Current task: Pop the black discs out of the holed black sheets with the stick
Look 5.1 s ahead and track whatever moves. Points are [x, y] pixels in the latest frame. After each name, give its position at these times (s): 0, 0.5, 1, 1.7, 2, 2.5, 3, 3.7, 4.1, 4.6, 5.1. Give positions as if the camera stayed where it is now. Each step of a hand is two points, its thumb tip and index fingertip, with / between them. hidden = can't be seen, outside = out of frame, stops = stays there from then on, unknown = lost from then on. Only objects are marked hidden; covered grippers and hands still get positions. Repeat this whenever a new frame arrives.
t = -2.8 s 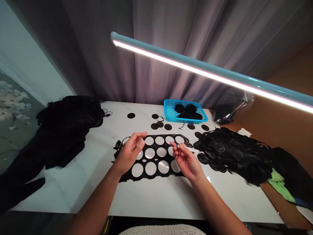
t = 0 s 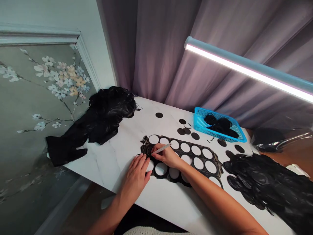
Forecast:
white stick: [161, 149] [157, 159] [242, 143] [250, 191] [239, 194] [236, 193] [277, 176] [232, 170] [231, 170] [257, 151] [226, 153]
left hand: [151, 170]/[151, 159] [150, 170]/[151, 161] [149, 167]/[150, 157] [196, 189]/[208, 181] [200, 192]/[212, 183] [198, 192]/[211, 184] [198, 192]/[213, 186] [206, 188]/[213, 177] [203, 188]/[212, 178] [206, 189]/[216, 181] [207, 176]/[210, 165]
right hand: [152, 154]/[155, 156] [151, 157]/[152, 161] [223, 135]/[221, 140] [228, 180]/[227, 185] [220, 184]/[219, 187] [220, 184]/[220, 188] [259, 166]/[254, 167] [216, 165]/[217, 170] [216, 166]/[216, 170] [244, 145]/[243, 149] [213, 152]/[215, 156]

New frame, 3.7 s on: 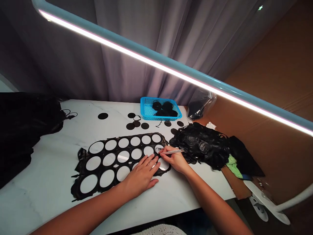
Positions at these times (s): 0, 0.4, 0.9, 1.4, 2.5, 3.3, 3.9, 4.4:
white stick: [172, 152] [172, 152] [185, 128] [167, 139] [166, 127] [156, 146] [176, 128] [174, 141]
left hand: [157, 179]/[161, 165] [156, 180]/[161, 166] [157, 181]/[163, 168] [158, 167]/[159, 154] [150, 161]/[152, 148] [146, 162]/[146, 150] [142, 155]/[142, 143] [143, 177]/[145, 163]
right hand: [161, 154]/[163, 157] [161, 154]/[162, 158] [177, 127]/[177, 130] [158, 142]/[160, 145] [158, 130]/[161, 133] [147, 148]/[148, 151] [164, 127]/[169, 130] [164, 140]/[169, 143]

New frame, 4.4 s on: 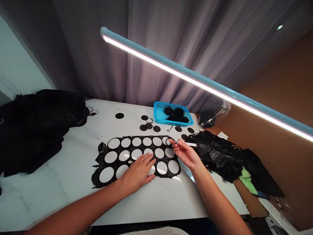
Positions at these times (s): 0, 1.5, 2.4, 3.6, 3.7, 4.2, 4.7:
white stick: [187, 144] [180, 164] [183, 165] [159, 190] [159, 193] [178, 147] [161, 158]
left hand: [153, 175]/[157, 162] [150, 187]/[161, 176] [149, 185]/[161, 178] [141, 191]/[148, 180] [140, 190]/[147, 180] [145, 185]/[151, 172] [146, 183]/[150, 171]
right hand: [177, 142]/[181, 146] [166, 166]/[171, 170] [178, 158]/[175, 159] [150, 181]/[149, 186] [154, 175]/[152, 179] [163, 147]/[168, 150] [151, 160]/[154, 163]

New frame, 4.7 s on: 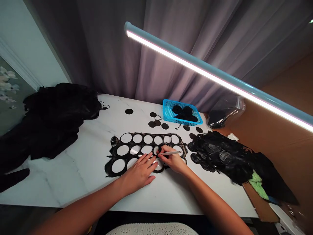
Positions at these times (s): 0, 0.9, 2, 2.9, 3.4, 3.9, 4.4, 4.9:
white stick: [170, 153] [188, 131] [164, 153] [157, 137] [155, 144] [168, 130] [158, 140] [160, 140]
left hand: [154, 176]/[158, 165] [152, 175]/[159, 169] [155, 158]/[157, 147] [148, 157]/[147, 146] [147, 159]/[146, 147] stops
right hand: [159, 154]/[163, 157] [177, 130]/[181, 134] [159, 146]/[159, 148] [149, 141]/[153, 143] [147, 146]/[149, 148] [158, 131]/[163, 134] [149, 143]/[153, 145] [157, 134]/[157, 138]

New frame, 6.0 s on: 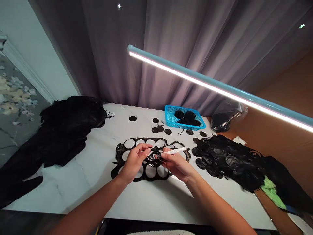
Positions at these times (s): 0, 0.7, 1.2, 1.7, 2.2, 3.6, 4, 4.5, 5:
white stick: [174, 151] [174, 148] [161, 157] [159, 173] [170, 147] [164, 147] [156, 171] [155, 182] [171, 142]
left hand: [150, 148]/[152, 149] [147, 178]/[153, 170] [148, 183]/[154, 171] [148, 184]/[154, 174] [146, 187]/[151, 177] [144, 199]/[153, 186] [136, 200]/[141, 187] [136, 199]/[141, 187] [134, 199]/[141, 190]
right hand: [162, 154]/[168, 157] [162, 152]/[166, 155] [152, 161]/[154, 163] [151, 162]/[154, 166] [158, 152]/[164, 154] [156, 149]/[161, 150] [142, 181]/[149, 180] [144, 184]/[148, 186] [161, 141]/[165, 145]

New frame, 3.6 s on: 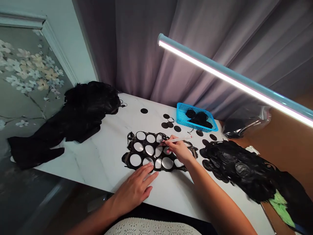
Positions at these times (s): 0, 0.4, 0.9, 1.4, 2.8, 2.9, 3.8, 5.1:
white stick: [173, 140] [163, 161] [160, 171] [180, 137] [171, 132] [176, 127] [161, 140] [150, 148]
left hand: [148, 184]/[158, 174] [141, 183]/[146, 173] [142, 183]/[147, 173] [140, 182]/[147, 176] [144, 168]/[148, 158] [145, 167]/[148, 159] [151, 158]/[151, 147] [137, 166]/[138, 156]
right hand: [165, 141]/[169, 143] [149, 167]/[156, 168] [150, 171]/[153, 174] [171, 135]/[174, 140] [167, 131]/[169, 135] [167, 126]/[171, 130] [153, 143]/[156, 145] [140, 152]/[144, 154]

